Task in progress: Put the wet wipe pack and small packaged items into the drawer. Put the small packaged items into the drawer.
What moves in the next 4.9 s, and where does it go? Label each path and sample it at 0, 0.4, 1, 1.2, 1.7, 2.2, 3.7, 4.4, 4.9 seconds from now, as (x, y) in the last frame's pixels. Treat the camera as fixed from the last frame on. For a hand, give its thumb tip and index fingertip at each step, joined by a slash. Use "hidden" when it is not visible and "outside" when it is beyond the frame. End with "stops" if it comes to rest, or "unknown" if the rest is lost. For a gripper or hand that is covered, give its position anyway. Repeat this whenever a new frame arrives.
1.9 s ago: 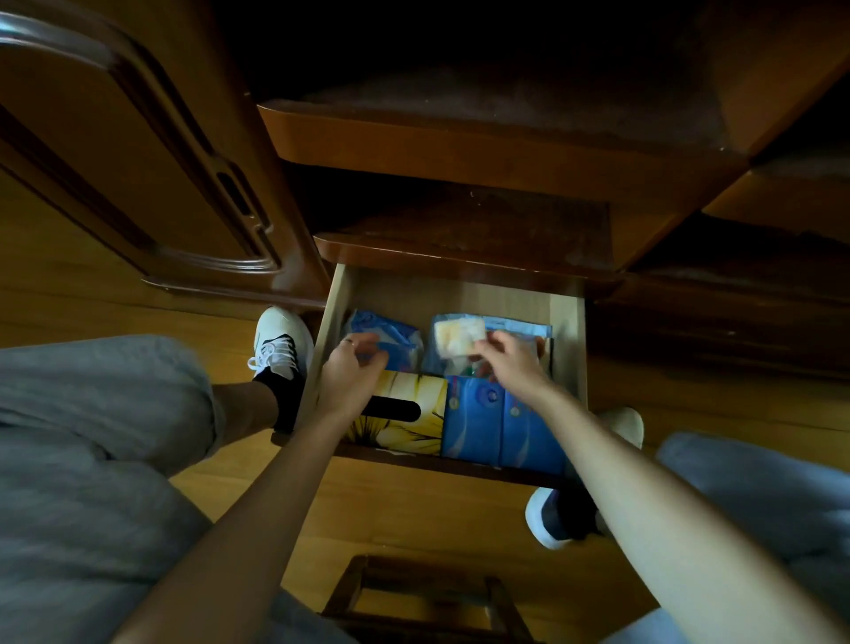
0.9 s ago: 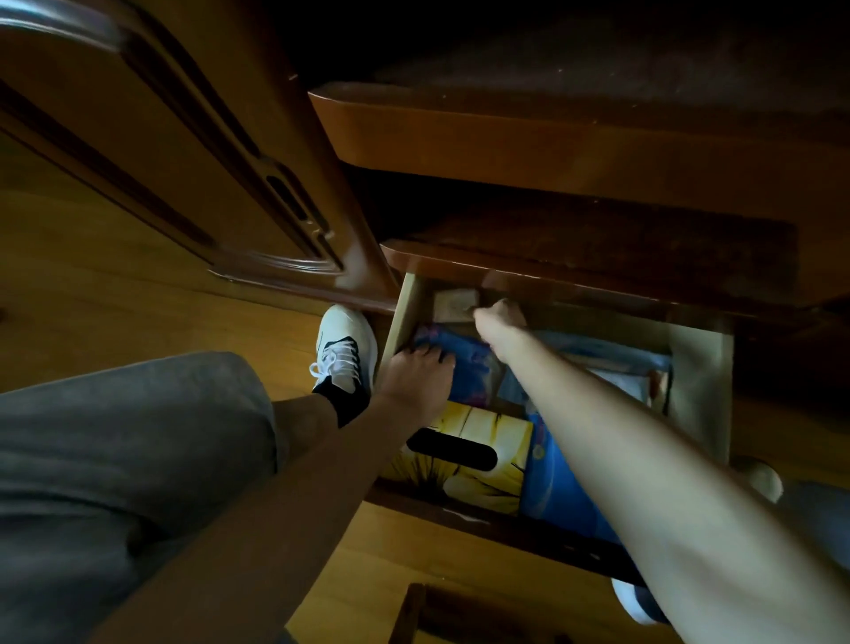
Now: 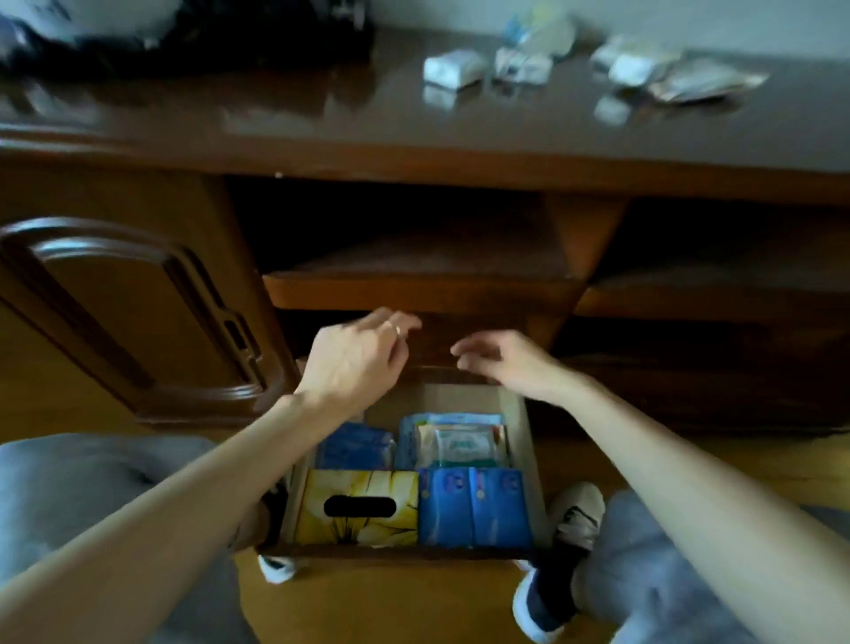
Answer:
small white tissue pack: (454, 68) (454, 68) (484, 23) (545, 54) (484, 33) (375, 436) (368, 470) hidden hidden
small patterned tissue pack: (523, 65) (523, 65) (523, 65) (522, 63) (515, 56) (361, 428) (354, 479) hidden hidden
small orange-white tissue pack: (640, 66) (640, 66) (613, 77) (598, 85) (585, 85) (399, 437) (386, 463) (381, 413) (384, 396)
left hand: (402, 333)/(415, 321) (469, 73)/(475, 43) (498, 33)/(463, 3) (548, 66)/(535, 25) (513, 48)/(493, 37) (362, 430)/(391, 437) (361, 437)/(393, 458) (323, 447)/(306, 413) (311, 464)/(301, 417)
right hand: (463, 362)/(456, 358) (635, 104)/(624, 94) (605, 79)/(608, 65) (589, 83)/(590, 76) (564, 97)/(596, 71) (374, 472)/(404, 415) (363, 503)/(362, 435) (362, 415)/(403, 409) (367, 392)/(408, 397)

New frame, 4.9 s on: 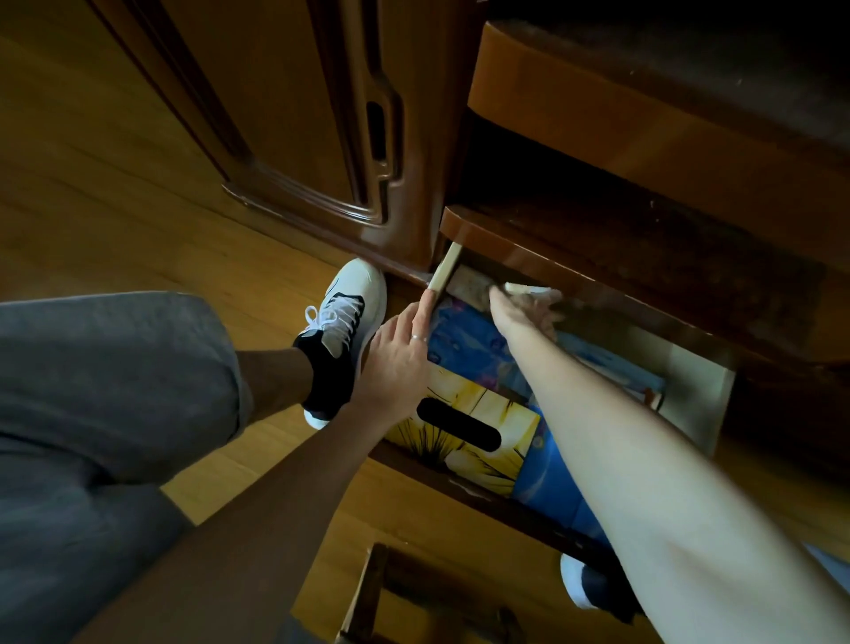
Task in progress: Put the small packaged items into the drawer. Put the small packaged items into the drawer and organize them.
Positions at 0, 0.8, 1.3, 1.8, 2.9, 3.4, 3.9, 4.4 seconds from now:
small orange-white tissue pack: (527, 292) (513, 300) (482, 289) (466, 277) hidden (478, 279) stops
left hand: (417, 351)/(424, 290) (424, 341)/(422, 288) (422, 343)/(422, 289) (424, 344)/(423, 289) (698, 293)/(744, 241) unknown
right hand: (509, 279)/(554, 304) (506, 330)/(520, 287) (483, 320)/(489, 272) (478, 296)/(480, 266) outside unknown

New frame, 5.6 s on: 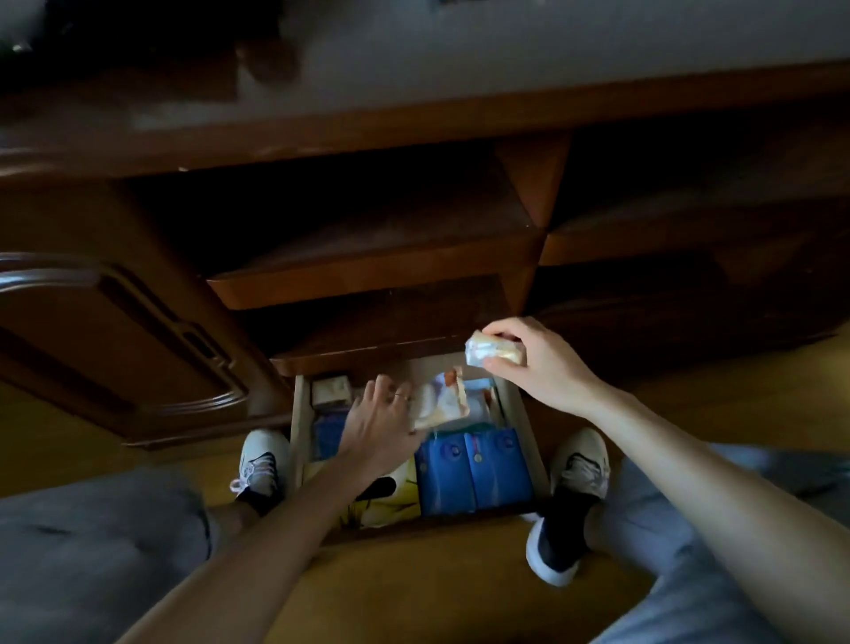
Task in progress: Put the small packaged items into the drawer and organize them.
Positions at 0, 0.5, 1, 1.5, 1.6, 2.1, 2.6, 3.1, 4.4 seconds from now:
small yellow-white tissue pack: (494, 349) (459, 409) (447, 419) (505, 374) (532, 379) (529, 423) (526, 422) (459, 390) (374, 430)
flat white and orange wet wipe pack: (436, 401) (395, 387) (392, 398) (404, 406) (424, 397) (459, 402) (466, 411) hidden hidden
teal and clear wipe packet: (473, 408) (473, 408) (427, 408) (485, 379) (509, 384) (521, 417) (518, 416) (437, 404) (429, 424)
left hand: (427, 426)/(409, 384) (406, 413)/(371, 393) (411, 417)/(378, 399) (410, 395)/(408, 400) (421, 391)/(416, 399) (464, 389)/(463, 377) (466, 405)/(474, 393) (430, 405)/(429, 405) (369, 416)/(369, 418)
right hand: (486, 363)/(484, 333) (459, 414)/(455, 392) (453, 424)/(451, 403) (497, 392)/(505, 374) (518, 395)/(529, 376) (525, 431)/(530, 411) (522, 428)/(525, 407) (449, 411)/(445, 385) (378, 430)/(373, 388)

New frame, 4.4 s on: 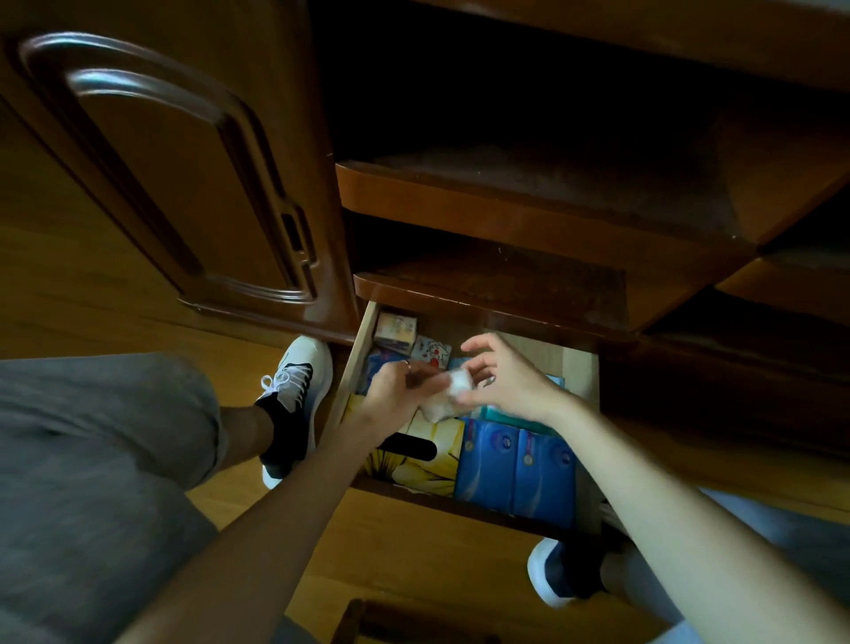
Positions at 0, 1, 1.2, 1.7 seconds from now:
small yellow-white tissue pack: (446, 394) (441, 347) (435, 351) hidden
left hand: (448, 379)/(445, 380) (362, 341)/(349, 345) (359, 350)/(353, 351) (356, 352)/(352, 346)
right hand: (455, 399)/(460, 349) (449, 357)/(455, 348) (446, 355)/(456, 343) (408, 353)/(414, 321)

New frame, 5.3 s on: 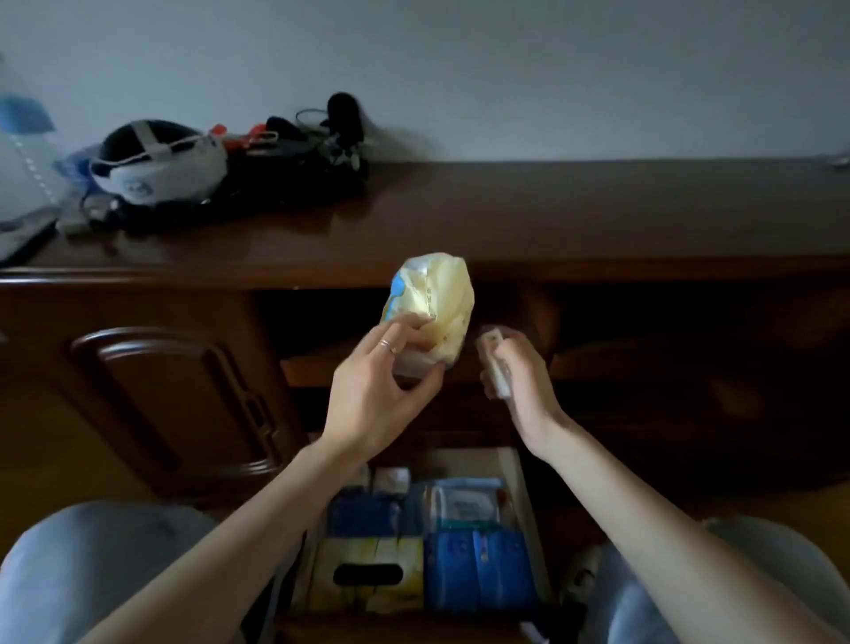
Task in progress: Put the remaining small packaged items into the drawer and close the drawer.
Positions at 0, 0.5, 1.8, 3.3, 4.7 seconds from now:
small cream tissue pack: (495, 363) (429, 485) (392, 488) (346, 476) (348, 481)
yellow and blue plastic package: (429, 311) (391, 508) (368, 514) stops
left hand: (442, 367)/(430, 342) (375, 488)/(343, 453) (354, 517)/(353, 518) (341, 512)/(344, 508) (373, 643)/(369, 606)
right hand: (492, 339)/(481, 332) (407, 520)/(421, 499) (385, 502)/(394, 482) (351, 476)/(365, 476) outside/(484, 607)

